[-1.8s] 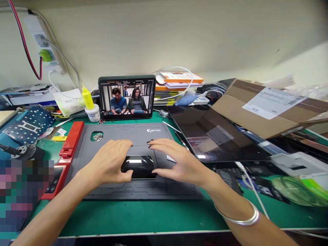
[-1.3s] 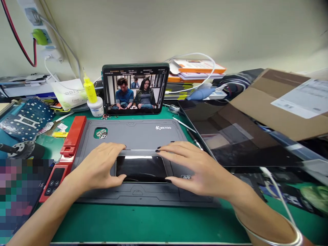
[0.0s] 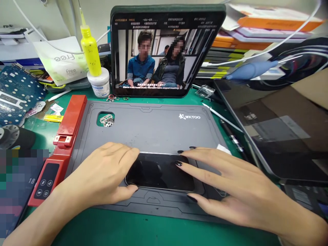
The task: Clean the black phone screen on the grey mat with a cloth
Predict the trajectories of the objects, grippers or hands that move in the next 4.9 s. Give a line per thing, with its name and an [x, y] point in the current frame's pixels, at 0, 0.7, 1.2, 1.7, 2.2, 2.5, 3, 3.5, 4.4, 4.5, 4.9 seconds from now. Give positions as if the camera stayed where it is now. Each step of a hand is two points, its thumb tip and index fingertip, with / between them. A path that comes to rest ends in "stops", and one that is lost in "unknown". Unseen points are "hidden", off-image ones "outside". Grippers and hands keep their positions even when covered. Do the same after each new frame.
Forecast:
right hand: [193, 181]/[181, 169] [190, 181]/[177, 174] [189, 180]/[176, 174] stops

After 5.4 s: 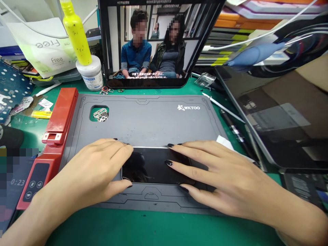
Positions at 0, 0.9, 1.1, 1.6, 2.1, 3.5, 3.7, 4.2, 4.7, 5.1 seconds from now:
left hand: [124, 174]/[129, 160] [123, 173]/[126, 145] [122, 178]/[124, 148] [127, 174]/[128, 151] [129, 175]/[129, 152] [129, 166]/[132, 147] [129, 167]/[132, 147] [129, 168]/[133, 147] [128, 172]/[133, 148] [125, 171]/[132, 150]
right hand: [185, 174]/[173, 167] [185, 174]/[173, 168] [185, 173]/[173, 168] [185, 175]/[172, 167] [185, 174]/[172, 167] [195, 168]/[178, 164] [194, 169]/[176, 165] [194, 169]/[177, 163] [193, 175]/[176, 166] [190, 174]/[178, 159]

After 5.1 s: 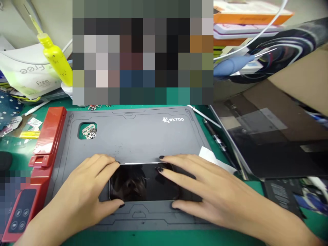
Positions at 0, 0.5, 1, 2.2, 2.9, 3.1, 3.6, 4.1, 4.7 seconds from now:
left hand: [115, 191]/[120, 169] [106, 205]/[115, 180] [123, 214]/[133, 183] [132, 216]/[139, 182] [130, 213]/[136, 179] [128, 210]/[133, 178] [119, 200]/[121, 173] [124, 208]/[128, 179] [126, 209]/[130, 178]
right hand: [175, 192]/[163, 177] [181, 197]/[175, 188] [168, 207]/[155, 189] [159, 207]/[146, 185] [166, 195]/[155, 178] [172, 191]/[162, 177] [180, 188]/[175, 180] [176, 191]/[168, 179] [177, 194]/[167, 179]

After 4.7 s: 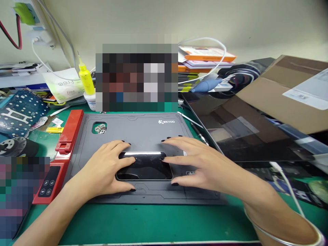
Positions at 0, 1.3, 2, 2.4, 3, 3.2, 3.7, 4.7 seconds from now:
left hand: [131, 186]/[134, 162] [130, 190]/[136, 168] [129, 190]/[135, 169] [130, 192]/[134, 171] [131, 196]/[134, 175] [135, 201]/[138, 177] [137, 197]/[141, 173] [135, 196]/[136, 177]
right hand: [172, 176]/[163, 163] [177, 180]/[165, 167] [178, 178]/[167, 166] [178, 179]/[168, 167] [173, 191]/[162, 174] [169, 196]/[156, 175] [161, 197]/[149, 174] [166, 195]/[156, 177]

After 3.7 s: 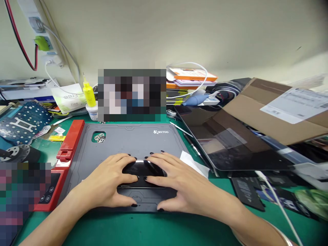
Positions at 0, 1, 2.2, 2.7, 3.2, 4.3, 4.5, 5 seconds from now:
white cleaning cloth: [194, 165] [194, 165] [194, 165] [194, 165] [194, 165] [180, 165] [170, 159] [144, 173]
left hand: [134, 205]/[138, 180] [132, 204]/[133, 184] [125, 205]/[121, 192] [134, 213]/[134, 193] [135, 209]/[139, 188] [96, 106]/[84, 95] [98, 114]/[85, 102] [118, 188]/[119, 158]
right hand: [157, 205]/[145, 182] [162, 204]/[152, 185] [161, 203]/[155, 189] [158, 208]/[145, 188] [155, 214]/[140, 189] [188, 161]/[186, 167] [177, 164]/[171, 168] [154, 213]/[140, 176]

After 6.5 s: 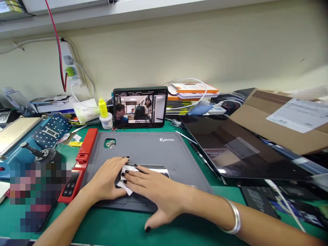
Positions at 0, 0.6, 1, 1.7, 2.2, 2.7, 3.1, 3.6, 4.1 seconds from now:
white cleaning cloth: [127, 179] [130, 177] [130, 172] [139, 185] [137, 178] [134, 180] [140, 171] [144, 172] [145, 174]
left hand: [126, 187]/[130, 160] [122, 186]/[125, 165] [125, 188]/[127, 164] [124, 189]/[126, 164] [130, 188]/[131, 166] [136, 193]/[135, 163] [134, 196]/[133, 163] [130, 189]/[132, 165] [130, 188]/[132, 164]
right hand: [145, 221]/[125, 181] [147, 219]/[127, 182] [148, 215]/[128, 180] [161, 227]/[139, 185] [152, 222]/[135, 183] [150, 223]/[134, 183] [153, 220]/[137, 181] [159, 219]/[142, 181] [157, 220]/[143, 183]

